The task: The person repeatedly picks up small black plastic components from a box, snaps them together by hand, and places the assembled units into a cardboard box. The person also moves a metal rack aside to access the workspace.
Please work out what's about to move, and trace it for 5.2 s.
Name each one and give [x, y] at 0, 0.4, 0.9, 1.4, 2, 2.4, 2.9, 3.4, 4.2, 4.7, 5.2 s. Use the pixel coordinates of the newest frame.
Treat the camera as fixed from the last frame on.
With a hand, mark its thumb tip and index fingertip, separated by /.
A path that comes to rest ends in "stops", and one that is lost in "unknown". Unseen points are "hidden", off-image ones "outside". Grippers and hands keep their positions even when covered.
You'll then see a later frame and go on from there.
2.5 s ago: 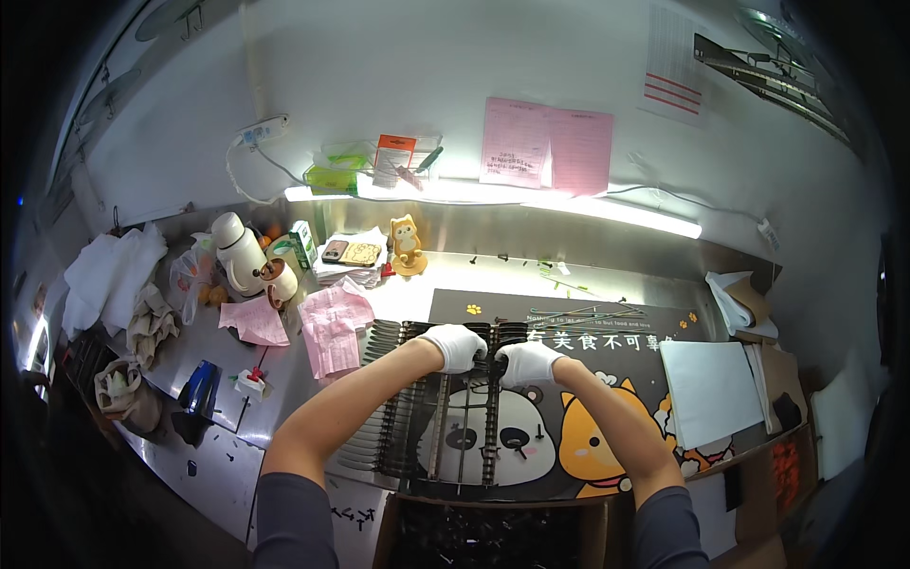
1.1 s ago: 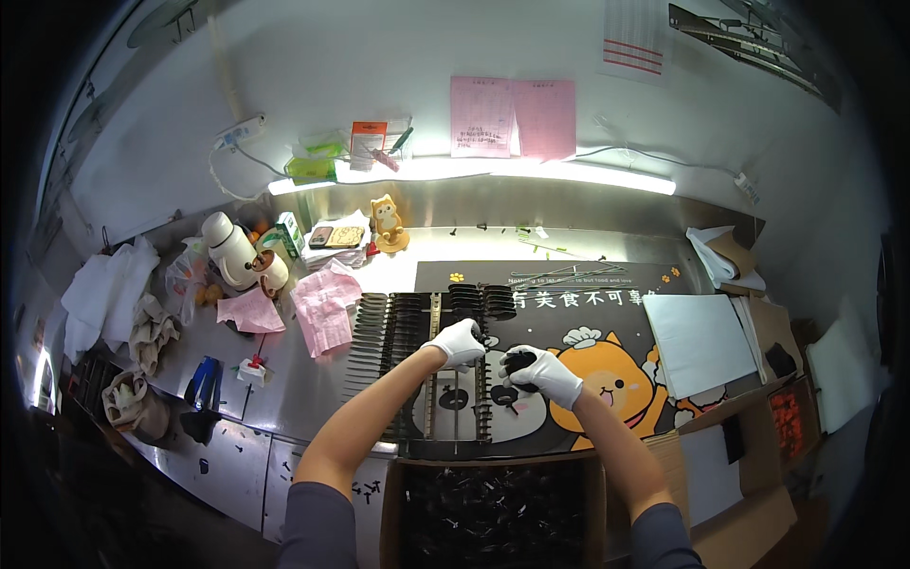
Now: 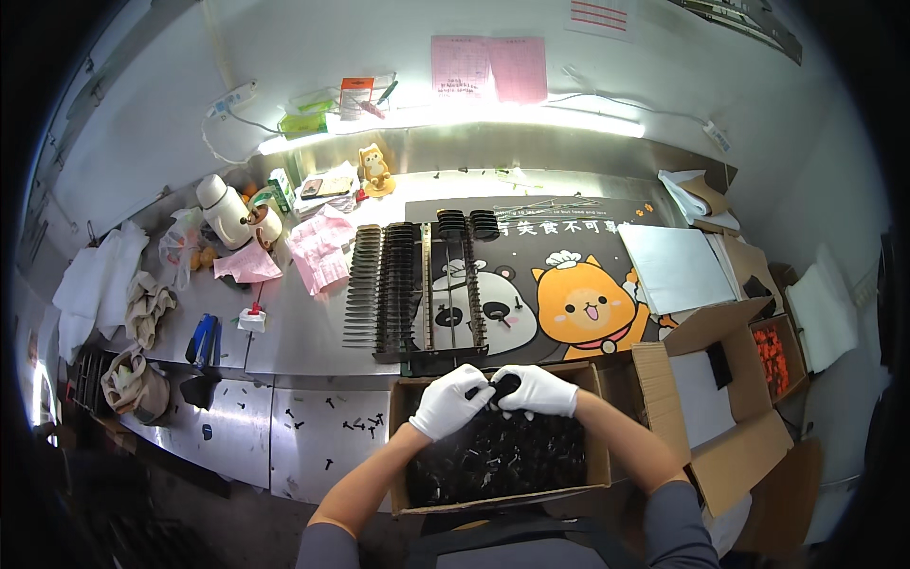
stack of black plastic pieces: [506, 385] [537, 388] [668, 361] [713, 396] [724, 384] [724, 384] [724, 384] hidden hidden hidden hidden
stack of black plastic pieces: [472, 393] [497, 418] [658, 396] [640, 380] [652, 356] [688, 403] [651, 422] hidden hidden hidden hidden
stack of black plastic pieces: hidden hidden hidden hidden hidden hidden hidden [491, 225] [478, 235] [475, 235] [463, 232]
stack of black plastic pieces: hidden hidden hidden hidden hidden hidden hidden [465, 224] [467, 240] [457, 245] [450, 227]
left hand: [491, 389]/[485, 386] [508, 425]/[511, 411] [660, 388]/[680, 373] [645, 390]/[658, 371] [654, 355]/[656, 339] [605, 382]/[610, 353] [494, 386]/[500, 377] [462, 239]/[456, 205] [463, 246]/[463, 234] [461, 250]/[455, 249] [453, 231]/[461, 220]
right hand: [501, 404]/[493, 394] [523, 394]/[523, 375] [678, 357]/[662, 352] [716, 393]/[722, 404] [699, 379]/[697, 377] [690, 411]/[688, 399] [657, 429]/[659, 427] [505, 246]/[505, 216] [474, 248]/[477, 236] [475, 246]/[474, 236] [468, 239]/[462, 224]

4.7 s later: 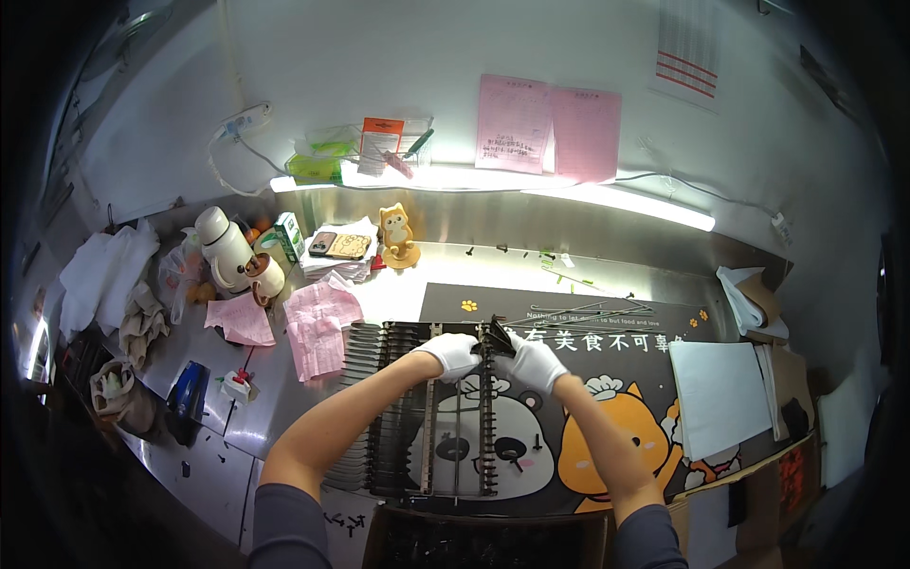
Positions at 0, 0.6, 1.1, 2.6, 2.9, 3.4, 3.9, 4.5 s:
stack of black plastic pieces: [500, 340] [487, 335] [494, 339] [455, 449] [456, 455] [462, 460] [468, 514] [491, 539]
stack of black plastic pieces: [478, 349] [473, 326] [366, 337] hidden [441, 453] [442, 467] [407, 520] [468, 552]
left hand: [481, 358]/[475, 352] [476, 333]/[487, 319] [373, 335]/[376, 332] [437, 463]/[444, 448] [441, 474]/[432, 448] [442, 474]/[438, 457] [419, 502]/[421, 502] [488, 557]/[482, 559]
right hand: [499, 355]/[499, 340] [491, 347]/[488, 323] [485, 345]/[481, 336] [450, 464]/[459, 441] [454, 476]/[460, 447] [457, 474]/[460, 460] [462, 522]/[449, 514] [501, 542]/[497, 532]

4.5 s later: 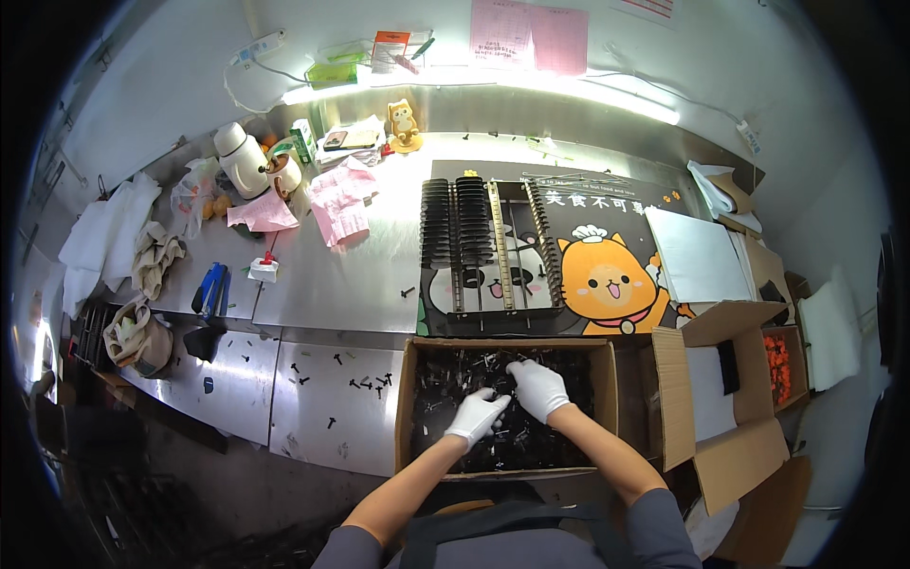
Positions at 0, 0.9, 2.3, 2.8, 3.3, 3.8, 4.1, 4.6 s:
stack of black plastic pieces: [510, 378] [486, 381] [466, 249] [484, 241] [490, 368] [501, 396] [511, 394] [528, 391]
stack of black plastic pieces: [491, 397] hidden [454, 258] [426, 256] [471, 376] [480, 396] [484, 395] [491, 392]
left hand: [510, 397]/[504, 404] [476, 386]/[474, 364] [455, 269]/[453, 250] [434, 258]/[432, 243] [487, 372]/[478, 370] [496, 397]/[492, 395] [498, 390]/[490, 389] [501, 388]/[496, 389]
right hand: [520, 381]/[514, 372] [478, 391]/[483, 385] [471, 266]/[480, 256] [479, 256]/[475, 252] [491, 392]/[486, 389] [499, 412]/[496, 394] [499, 398]/[502, 387] [504, 388]/[510, 378]

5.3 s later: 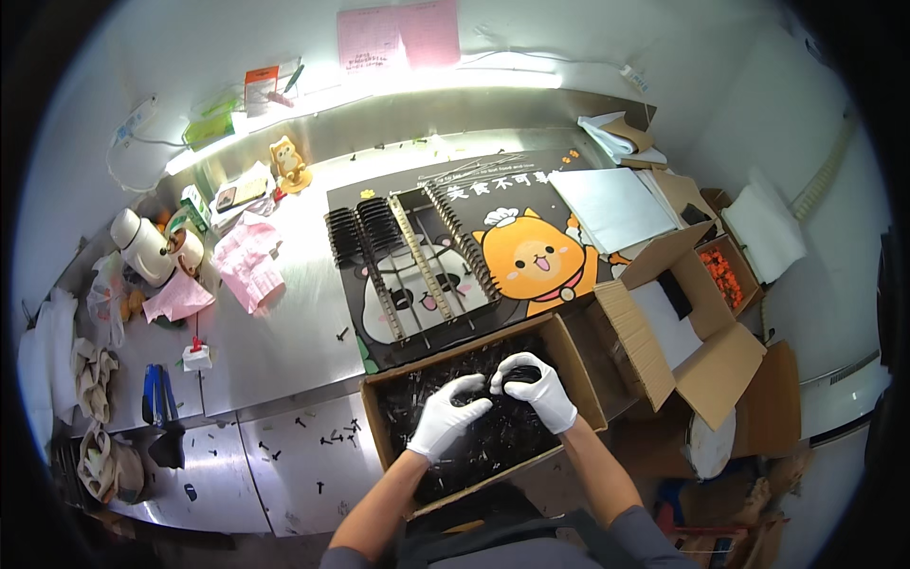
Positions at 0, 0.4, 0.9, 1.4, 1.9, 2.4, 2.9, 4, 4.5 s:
stack of black plastic pieces: [522, 377] [590, 312] [685, 323] [684, 320] [699, 302] [699, 302] hidden hidden hidden
stack of black plastic pieces: [468, 397] [558, 346] [613, 312] [612, 297] [651, 337] [614, 371] hidden hidden hidden
stack of black plastic pieces: hidden hidden hidden hidden hidden hidden hidden [369, 266] [355, 278]
left hand: [487, 406]/[483, 384] [569, 331]/[567, 315] [627, 314]/[624, 302] [624, 309]/[621, 289] [658, 344]/[645, 302] [531, 333]/[521, 326] [309, 339]/[306, 325] [372, 275]/[362, 251] [367, 262]/[367, 270]
right hand: [505, 389]/[499, 373] [562, 318]/[575, 297] [689, 318]/[691, 321] [677, 333]/[688, 321] [654, 350]/[638, 338] [623, 381]/[618, 368] [647, 284]/[641, 280] [384, 270]/[383, 251] [385, 251]/[380, 253]

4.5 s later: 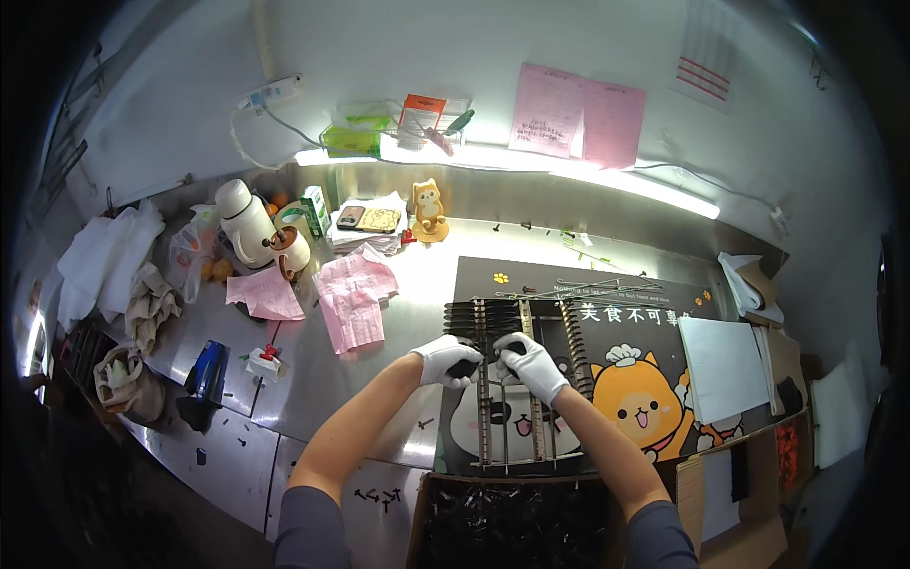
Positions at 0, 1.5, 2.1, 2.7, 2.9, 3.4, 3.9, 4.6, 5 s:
stack of black plastic pieces: [512, 350] [487, 327] [504, 330] [519, 500] [531, 509] [528, 529] [541, 533] [716, 475] [737, 503]
stack of black plastic pieces: [462, 367] [470, 330] [448, 326] [496, 498] [497, 527] [510, 524] [522, 538] [702, 494] [717, 514]
left hand: [480, 356]/[477, 363] [457, 349]/[465, 331] [462, 337]/[457, 319] [513, 494]/[503, 487] [516, 522]/[509, 511] [515, 534]/[520, 506] [534, 538]/[542, 530] [710, 486]/[718, 482] [720, 520]/[729, 511]
right hand: [502, 351]/[496, 351] [495, 347]/[483, 329] [488, 333]/[484, 329] [520, 507]/[519, 501] [539, 517]/[536, 513] [516, 536]/[522, 530] [528, 543]/[525, 525] [719, 472]/[719, 461] [742, 503]/[744, 504]

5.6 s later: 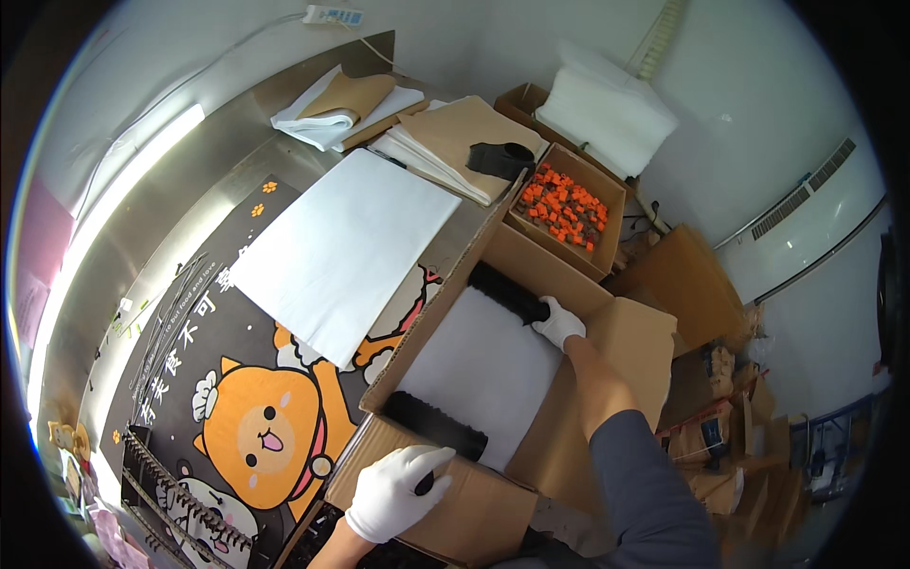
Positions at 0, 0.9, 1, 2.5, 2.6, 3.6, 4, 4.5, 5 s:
metal slotted rack: [185, 512] [185, 512] [185, 512] [194, 513] [206, 549] outside outside outside outside
stack of black plastic pieces: [425, 482] [386, 470] [371, 463] hidden hidden hidden hidden hidden hidden
thin metal rods: hidden hidden hidden hidden hidden [428, 556] [305, 557] [362, 522] hidden
left hand: [447, 477]/[448, 454] [408, 468]/[411, 449] [386, 452]/[396, 438] outside outside outside outside outside outside
right hand: [532, 327]/[542, 300] [550, 314]/[563, 301] [541, 315]/[546, 309] [190, 505]/[188, 489] [200, 537]/[204, 542] [486, 509]/[485, 511] [312, 531]/[334, 527] unknown

